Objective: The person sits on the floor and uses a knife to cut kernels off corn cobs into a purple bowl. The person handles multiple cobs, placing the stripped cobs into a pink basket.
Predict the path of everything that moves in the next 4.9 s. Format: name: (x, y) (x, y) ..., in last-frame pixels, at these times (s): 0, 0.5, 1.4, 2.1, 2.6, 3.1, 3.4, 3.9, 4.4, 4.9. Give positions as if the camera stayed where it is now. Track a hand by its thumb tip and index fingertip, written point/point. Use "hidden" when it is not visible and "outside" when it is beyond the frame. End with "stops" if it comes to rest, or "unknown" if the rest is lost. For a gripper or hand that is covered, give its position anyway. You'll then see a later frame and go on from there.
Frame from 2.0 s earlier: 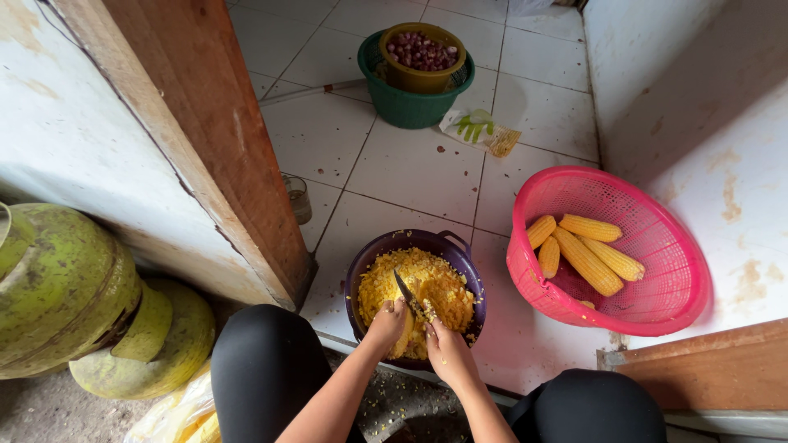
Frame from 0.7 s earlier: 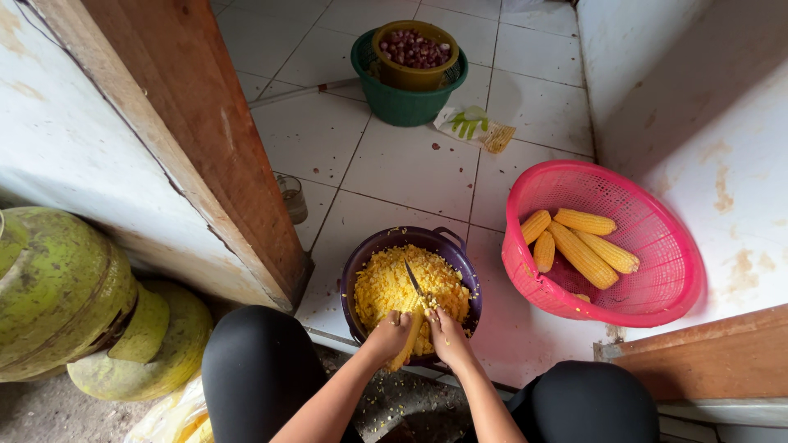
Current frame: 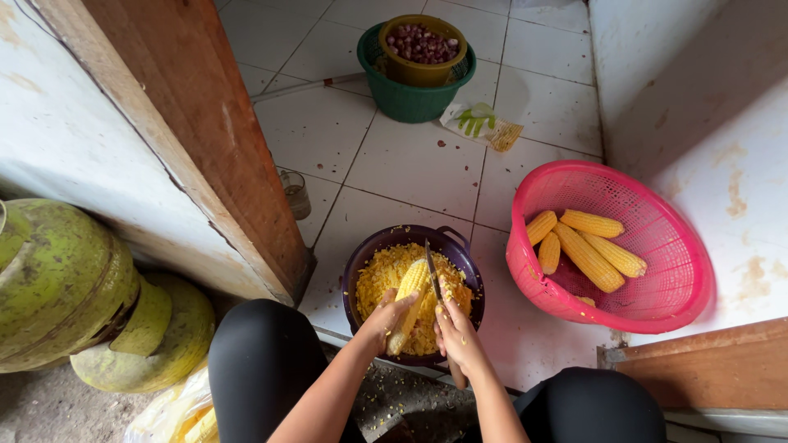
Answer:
partly stripped corn cob: (408, 304) (404, 298) (412, 330) (412, 313) (404, 293) (402, 298) (399, 302) (405, 316) (399, 299) (401, 320)
knife with wooden handle: (441, 303) (408, 309) (422, 291) (440, 299) (399, 321) (395, 317) (398, 309) (404, 302) (405, 307) (413, 301)
left hand: (414, 295)/(394, 290) (394, 282)/(406, 290) (411, 303)/(409, 313) (404, 290)/(418, 304) (389, 278)/(408, 291) (391, 284)/(409, 292) (388, 286)/(401, 296) (392, 296)/(403, 303) (383, 286)/(393, 293) (393, 294)/(404, 299)
right hand: (437, 314)/(438, 294) (421, 334)/(421, 324) (432, 313)/(433, 308) (440, 311)/(437, 298) (413, 347)/(411, 353) (407, 339)/(410, 340) (409, 328)/(413, 322) (419, 323)/(419, 315) (417, 326)/(417, 323) (427, 326)/(425, 318)

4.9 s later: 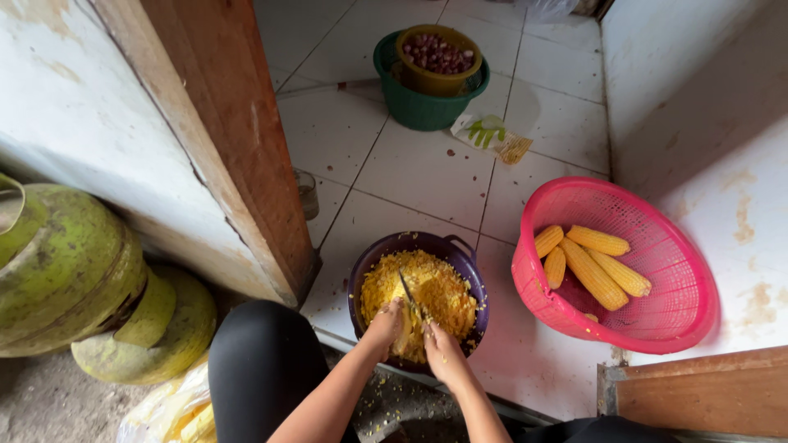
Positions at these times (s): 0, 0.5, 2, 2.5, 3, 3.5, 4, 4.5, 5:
partly stripped corn cob: (401, 325) (412, 333) (412, 285) (426, 304) (415, 302) (408, 303) (408, 297) (411, 309) (409, 330)
knife with wooden handle: (415, 306) (420, 300) (437, 321) (469, 311) (457, 315) (439, 319) (409, 321) (411, 315) (409, 306)
left hand: (396, 298)/(405, 304) (404, 310)/(402, 316) (412, 294)/(409, 280) (382, 274)/(425, 298) (400, 318)/(412, 296) (406, 294)/(405, 297) (396, 285)/(408, 290) (401, 293)/(408, 298) (401, 303)/(398, 304)
right hand: (429, 333)/(426, 324) (435, 333)/(430, 317) (430, 322)/(426, 322) (449, 321)/(454, 315) (440, 319)/(446, 299) (438, 325)/(432, 335) (421, 345)/(422, 344) (421, 335)/(422, 338) (424, 333)/(422, 330)

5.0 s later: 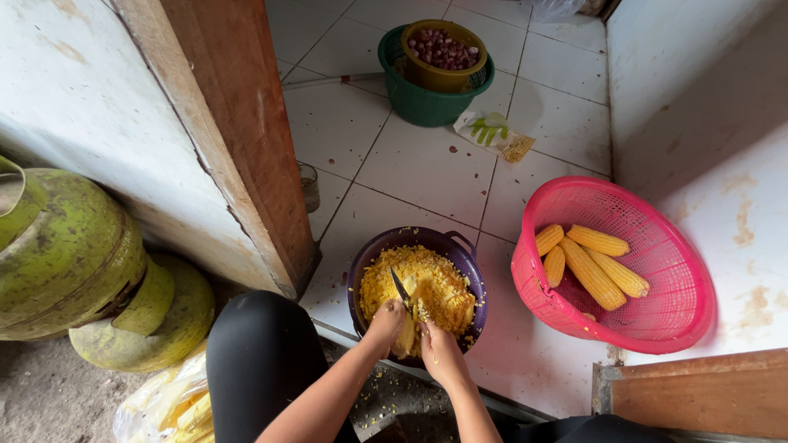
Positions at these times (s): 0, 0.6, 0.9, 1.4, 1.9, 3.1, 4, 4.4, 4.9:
partly stripped corn cob: (406, 326) (419, 325) (410, 302) (414, 300) (414, 339) (404, 298) (414, 347) (413, 324) (408, 303)
knife with wooden handle: (408, 303) (447, 312) (445, 303) (422, 303) (430, 301) (410, 316) (431, 300) (439, 319) (410, 318)
left hand: (399, 300)/(396, 301) (415, 307)/(415, 310) (412, 290)/(406, 287) (408, 291)/(407, 290) (418, 309)/(404, 306) (395, 285)/(402, 287) (416, 315)/(410, 324) (410, 305)/(422, 323) (397, 289)/(405, 295)
right hand: (421, 329)/(420, 326) (441, 316)/(435, 316) (439, 313)/(435, 322) (427, 320)/(425, 334) (435, 318)/(434, 322) (416, 338)/(415, 348) (434, 325)/(431, 326) (438, 313)/(436, 315) (421, 346)/(423, 350)

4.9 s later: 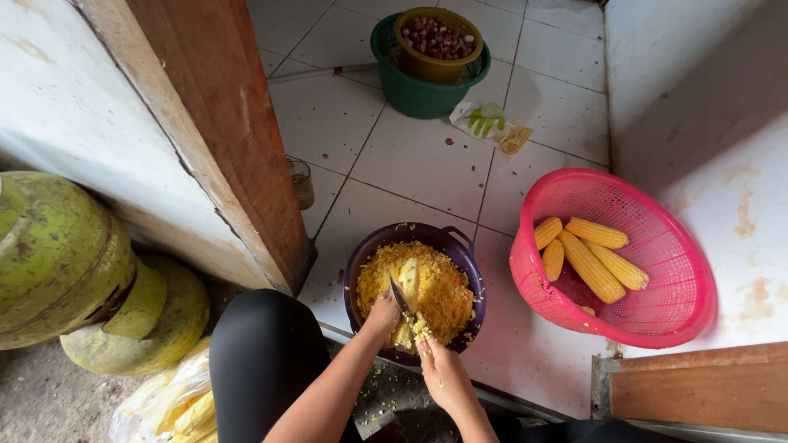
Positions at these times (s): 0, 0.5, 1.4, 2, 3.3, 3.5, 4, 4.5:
partly stripped corn cob: (408, 299) (413, 317) (408, 285) (419, 304) (407, 318) (406, 326) (405, 339) (409, 320)
knife with wooden handle: (409, 315) (415, 307) (447, 326) (462, 304) (412, 305) (411, 303) (414, 298) (450, 298)
left hand: (396, 286)/(404, 291) (401, 303)/(407, 307) (405, 285)/(399, 274) (402, 283)/(425, 288) (399, 293)/(412, 301) (399, 297)/(408, 306) (402, 309)/(404, 320) (406, 299)/(415, 302)
right hand: (420, 343)/(423, 347) (426, 333)/(428, 331) (437, 315)/(448, 312) (455, 302)/(453, 306) (424, 332)/(424, 331) (426, 333)/(424, 324) (431, 324)/(423, 321) (445, 312)/(446, 305)

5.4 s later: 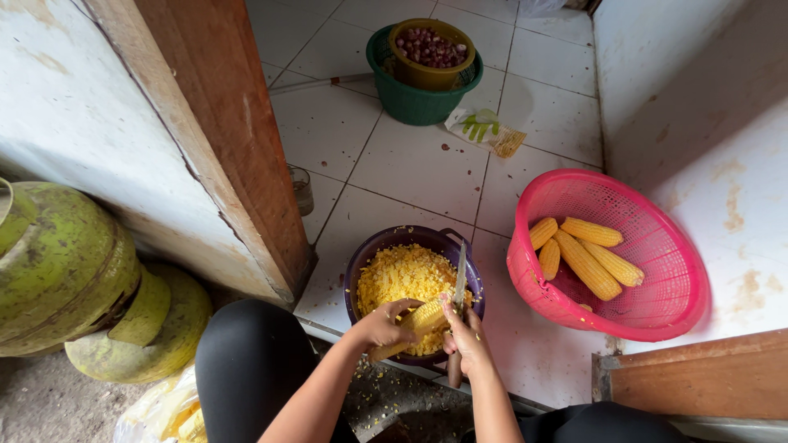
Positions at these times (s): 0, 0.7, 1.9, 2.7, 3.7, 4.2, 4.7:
partly stripped corn cob: (416, 325) (415, 281) (411, 294) (418, 309) (408, 291) (409, 301) (417, 314)
knife with wooden handle: (458, 305) (448, 310) (411, 308) (437, 306) (411, 320) (411, 305) (437, 309)
left hand: (418, 343)/(426, 301) (409, 278)/(420, 273) (403, 292)/(412, 298) (411, 304)/(414, 313) (400, 289)/(407, 291) (432, 309)/(417, 307) (409, 297)/(418, 314)
right hand: (448, 303)/(445, 302) (443, 315)/(437, 319) (421, 330)/(424, 336) (441, 310)/(434, 317) (422, 338)/(423, 326) (424, 329)/(425, 332) (444, 311)/(435, 318)

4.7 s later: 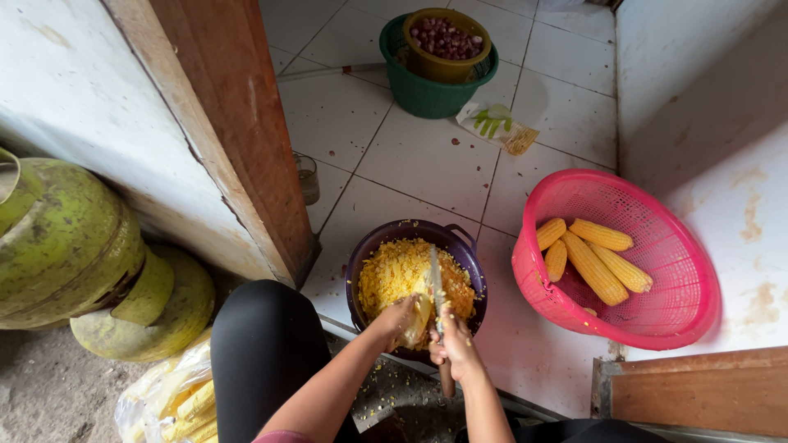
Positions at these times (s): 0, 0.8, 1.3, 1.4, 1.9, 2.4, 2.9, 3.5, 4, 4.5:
partly stripped corn cob: (419, 311) (413, 289) (409, 287) (414, 291) (408, 298) (423, 311) (408, 284) (411, 294) (421, 324) (410, 279)
knife with wooden handle: (440, 308) (432, 325) (414, 317) (416, 311) (415, 307) (445, 294) (415, 317) (414, 312) (435, 304) (447, 313)
left hand: (412, 294)/(419, 312) (407, 276)/(419, 288) (402, 280)/(411, 290) (407, 284)/(416, 290) (397, 290)/(407, 304) (421, 296)/(431, 311) (397, 274)/(415, 290) (405, 290)/(411, 294) (418, 310)/(423, 325) (407, 280)/(408, 273)
right hand: (446, 310)/(437, 317) (432, 332)/(428, 348) (422, 340)/(425, 326) (423, 335)/(424, 332) (424, 329)/(424, 339) (449, 315)/(446, 310) (425, 343)/(422, 354) (423, 335)/(425, 342) (435, 321)/(433, 319) (442, 320)/(447, 307)

